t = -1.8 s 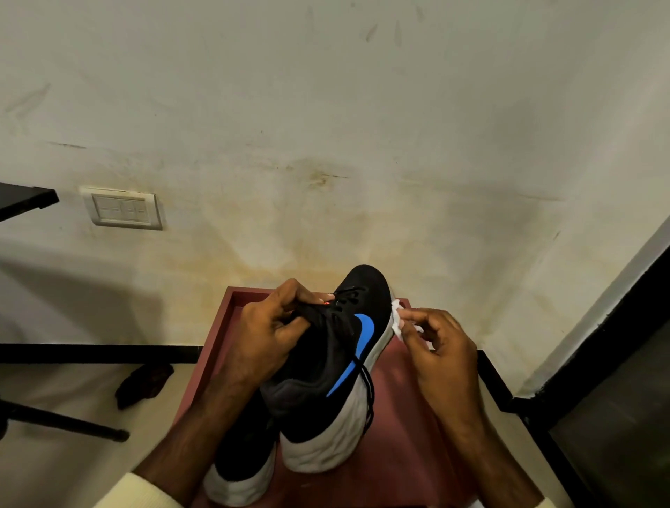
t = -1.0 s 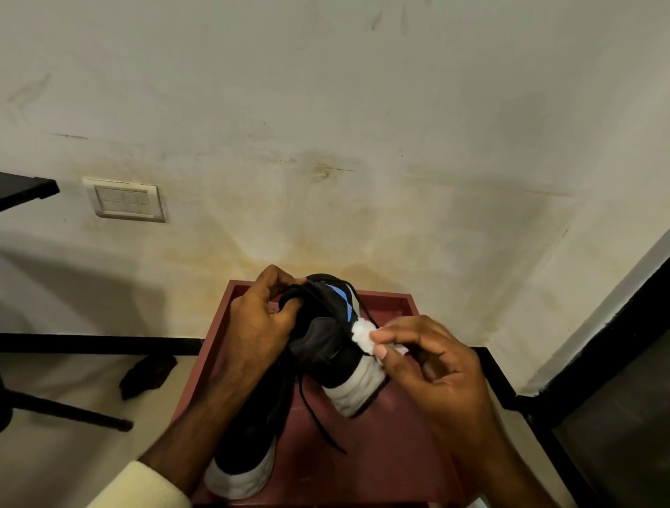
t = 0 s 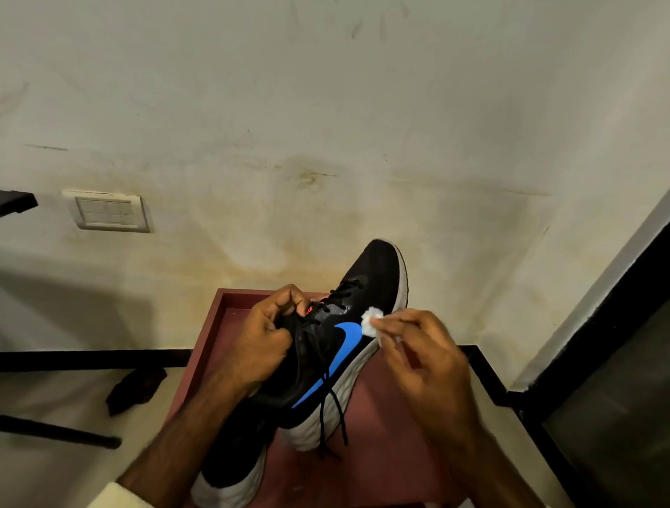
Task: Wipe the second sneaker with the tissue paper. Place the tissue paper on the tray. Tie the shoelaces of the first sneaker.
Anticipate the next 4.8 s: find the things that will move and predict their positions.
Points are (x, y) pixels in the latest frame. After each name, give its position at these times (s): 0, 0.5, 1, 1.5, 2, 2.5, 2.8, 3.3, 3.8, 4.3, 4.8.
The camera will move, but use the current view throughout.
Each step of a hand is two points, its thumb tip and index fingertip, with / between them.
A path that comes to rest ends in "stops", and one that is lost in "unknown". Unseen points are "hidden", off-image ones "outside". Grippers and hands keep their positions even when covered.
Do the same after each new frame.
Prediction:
black sneaker with blue logo: (330, 348) (344, 364) (346, 366) (381, 359) (349, 386) (342, 424) stops
crumpled white tissue paper: (374, 322) (415, 298) (398, 307) (414, 287) (439, 303) (408, 425) (411, 433) stops
left hand: (290, 336)/(303, 323) (301, 349)/(321, 339) (300, 349)/(322, 341) (371, 359)/(377, 361) (329, 359)/(340, 345) (335, 387)/(339, 368) (335, 417)/(336, 376) (334, 354)/(329, 360) (336, 327)/(339, 317) (324, 294)/(329, 285) (365, 291)/(364, 287)
right hand: (385, 341)/(377, 319) (421, 316)/(418, 297) (410, 323)/(403, 308) (428, 299)/(422, 283) (442, 309)/(439, 294) (412, 410)/(414, 409) (384, 365)/(383, 375) (392, 356)/(377, 351) (409, 333)/(398, 318) (374, 330)/(377, 326) (345, 341)/(335, 332)

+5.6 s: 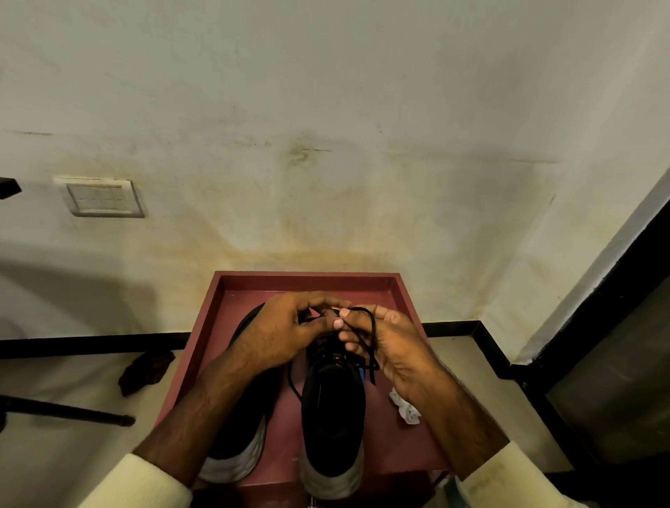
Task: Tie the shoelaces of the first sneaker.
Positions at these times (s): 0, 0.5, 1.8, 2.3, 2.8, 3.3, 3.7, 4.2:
left hand: (340, 320)/(349, 301) (332, 311)/(339, 307) (315, 313)/(318, 316) (263, 342)/(260, 346) (309, 343)/(303, 343) (319, 333)/(320, 328) (301, 328)/(310, 317) (307, 319)/(306, 309)
right hand: (343, 314)/(344, 315) (345, 309)/(347, 319) (357, 308)/(366, 341) (402, 332)/(432, 361) (370, 341)/(377, 358) (357, 364)/(359, 368) (367, 336)/(361, 326) (364, 323)/(365, 308)

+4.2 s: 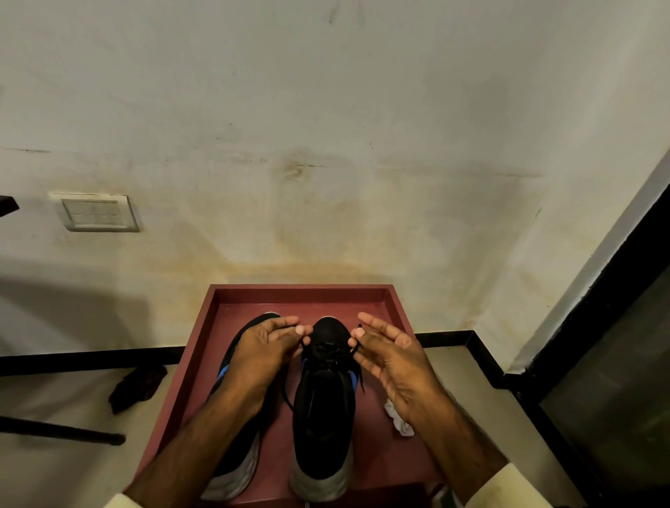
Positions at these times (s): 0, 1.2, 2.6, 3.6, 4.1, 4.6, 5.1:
left hand: (302, 332)/(301, 322) (322, 338)/(324, 332) (329, 336)/(322, 348) (292, 352)/(273, 366) (300, 342)/(295, 350) (302, 342)/(310, 343) (313, 349)/(318, 350)
right hand: (358, 336)/(358, 321) (335, 340)/(333, 326) (324, 358)/(324, 358) (372, 359)/(380, 369) (351, 362)/(350, 353) (355, 333)/(348, 348) (322, 375)/(335, 369)

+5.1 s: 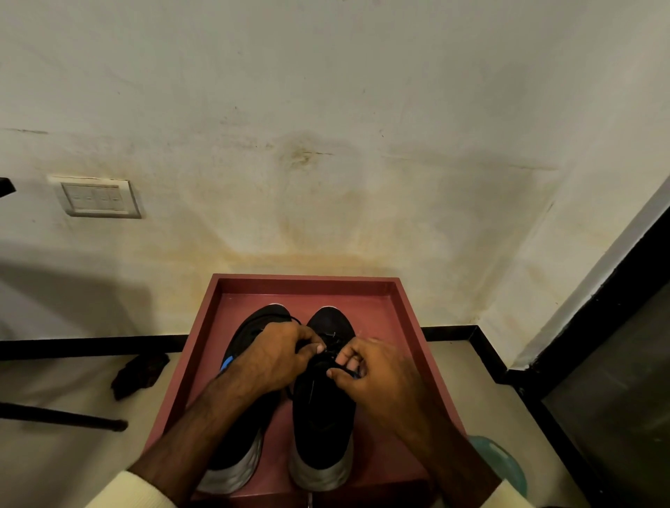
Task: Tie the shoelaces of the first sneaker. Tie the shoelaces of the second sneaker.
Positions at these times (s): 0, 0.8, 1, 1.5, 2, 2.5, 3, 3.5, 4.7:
black sneaker with blue logo: (325, 398) (325, 398) (325, 398) (325, 398) (325, 398) (325, 398) (325, 398) (335, 400) (342, 396)
left hand: (319, 343)/(323, 344) (323, 339)/(317, 347) (311, 328)/(309, 339) (296, 322)/(294, 332) (295, 332)/(294, 337) (303, 356)/(296, 355) (301, 346)/(302, 343) (247, 342)/(241, 331) (233, 330)/(233, 318)
right hand: (328, 369)/(341, 364) (328, 353)/(334, 358) (347, 338)/(338, 342) (336, 366)/(337, 361) (351, 363)/(348, 360) (354, 361)/(350, 366) (365, 361)/(363, 362) (345, 377)/(341, 338) (271, 345)/(275, 334)

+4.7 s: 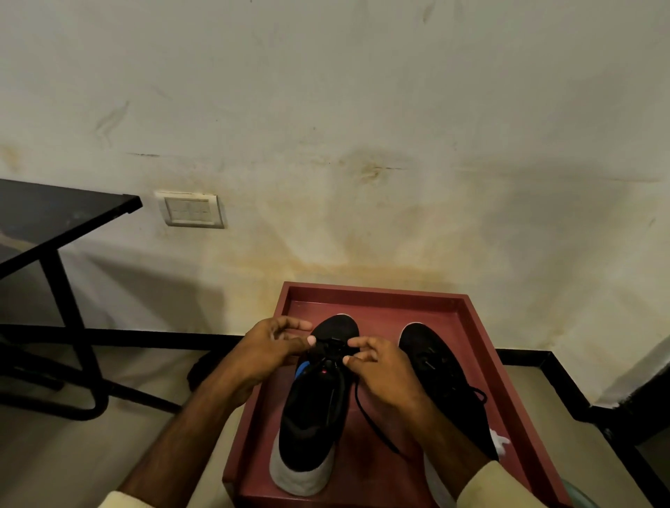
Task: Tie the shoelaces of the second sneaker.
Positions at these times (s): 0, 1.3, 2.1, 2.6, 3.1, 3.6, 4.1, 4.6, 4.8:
left hand: (315, 338)/(313, 327) (328, 313)/(337, 305) (342, 327)/(337, 331) (332, 318)/(326, 328) (257, 359)/(244, 371) (283, 345)/(277, 356) (314, 334)/(314, 330) (314, 382)/(316, 361) (310, 376)/(312, 352)
right hand: (346, 356)/(348, 345) (349, 335)/(346, 327) (350, 327)/(338, 344) (361, 327)/(350, 324) (410, 336)/(409, 362) (386, 330)/(390, 331) (353, 339)/(343, 333) (326, 372)/(332, 357) (318, 392)/(316, 365)

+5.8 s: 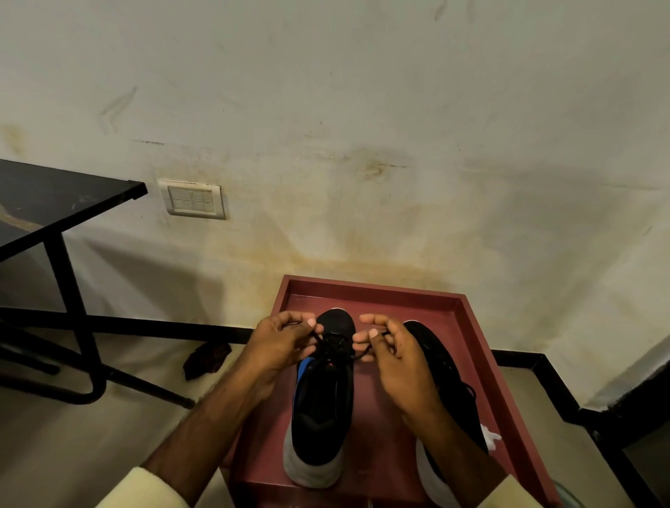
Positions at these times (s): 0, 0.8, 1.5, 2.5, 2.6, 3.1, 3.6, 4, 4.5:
left hand: (313, 323)/(314, 322) (294, 342)/(286, 329) (320, 330)/(319, 315) (324, 331)/(327, 319) (325, 333)/(329, 323) (335, 344)/(332, 336) (339, 341)/(333, 341) (335, 346)/(328, 344) (336, 341)/(328, 357)
right hand: (374, 331)/(362, 321) (373, 334)/(376, 328) (355, 331)/(355, 318) (349, 333)/(349, 323) (344, 337)/(342, 326) (333, 347)/(336, 329) (334, 353)/(334, 327) (337, 344)/(333, 342) (330, 353)/(333, 345)

